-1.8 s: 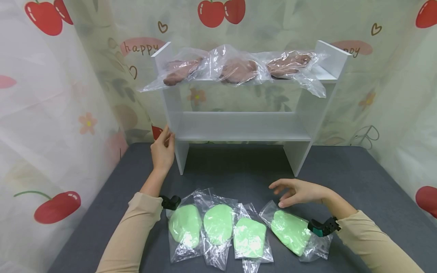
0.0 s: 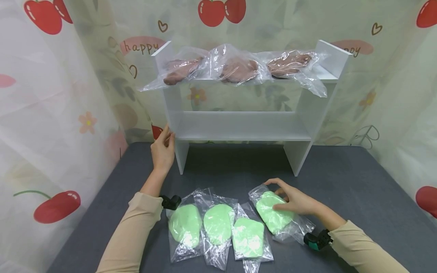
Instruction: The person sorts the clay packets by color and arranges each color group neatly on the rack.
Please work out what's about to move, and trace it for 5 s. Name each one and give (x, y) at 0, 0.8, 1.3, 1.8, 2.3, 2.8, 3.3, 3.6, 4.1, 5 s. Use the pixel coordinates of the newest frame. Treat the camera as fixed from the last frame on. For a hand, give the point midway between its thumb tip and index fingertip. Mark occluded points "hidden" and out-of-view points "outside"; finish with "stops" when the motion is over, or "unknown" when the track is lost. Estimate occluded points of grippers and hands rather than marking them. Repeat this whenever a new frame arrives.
green clay packet in clear bag: (274, 212) (268, 191) (262, 184) (250, 174) (235, 159) (217, 144) (204, 134) (200, 129) (196, 129) (191, 127)
right hand: (266, 193) (265, 181) (260, 175) (250, 166) (236, 152) (223, 141) (211, 131) (208, 127) (205, 125) (203, 126)

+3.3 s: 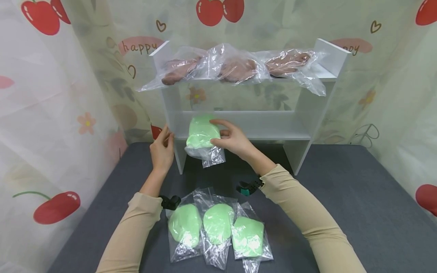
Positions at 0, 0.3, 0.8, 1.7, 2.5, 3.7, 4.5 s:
green clay packet in clear bag: (203, 133) (199, 129) (195, 129) (190, 127) stops
right hand: (210, 131) (207, 126) (204, 125) (202, 126) (218, 136) (243, 192) (245, 220)

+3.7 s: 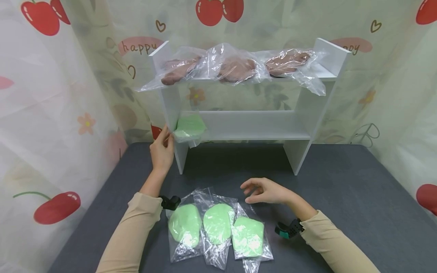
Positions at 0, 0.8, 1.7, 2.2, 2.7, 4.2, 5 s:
green clay packet in clear bag: (248, 237) (248, 238) (248, 232) (251, 218) (253, 204) (245, 158) (233, 137)
right hand: (243, 192) (245, 220) (246, 214) (252, 203) (256, 191) (253, 150) (245, 130)

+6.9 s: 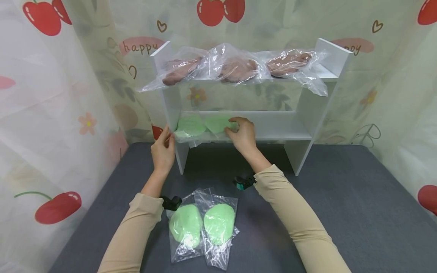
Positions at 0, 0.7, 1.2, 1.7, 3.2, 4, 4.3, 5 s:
green clay packet in clear bag: (219, 224) (219, 224) (219, 224) (219, 224) (215, 220) (218, 210) (220, 205) (227, 191)
right hand: (226, 124) (235, 136) (234, 166) (233, 193) (220, 215) (226, 206) (228, 202) (237, 190)

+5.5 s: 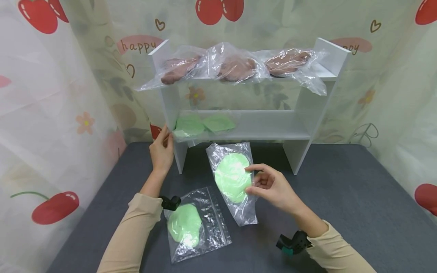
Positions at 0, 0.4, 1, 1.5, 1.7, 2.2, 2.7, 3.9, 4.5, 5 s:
green clay packet in clear bag: (233, 178) (239, 169) (252, 151) (258, 140) (257, 137) (255, 131) (250, 128) stops
right hand: (245, 179) (252, 171) (262, 156) (265, 144) (265, 140) (264, 132) (260, 131) (264, 132) (254, 158) (227, 190)

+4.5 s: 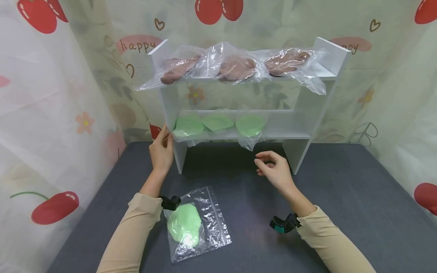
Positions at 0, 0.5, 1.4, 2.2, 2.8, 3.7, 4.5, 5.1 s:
green clay packet in clear bag: (184, 224) (184, 224) (184, 224) (184, 225) (186, 226) (210, 207) (222, 189) (229, 175)
right hand: (253, 157) (226, 190) (199, 209) (191, 214) (196, 222) (219, 205) (231, 190) (238, 182)

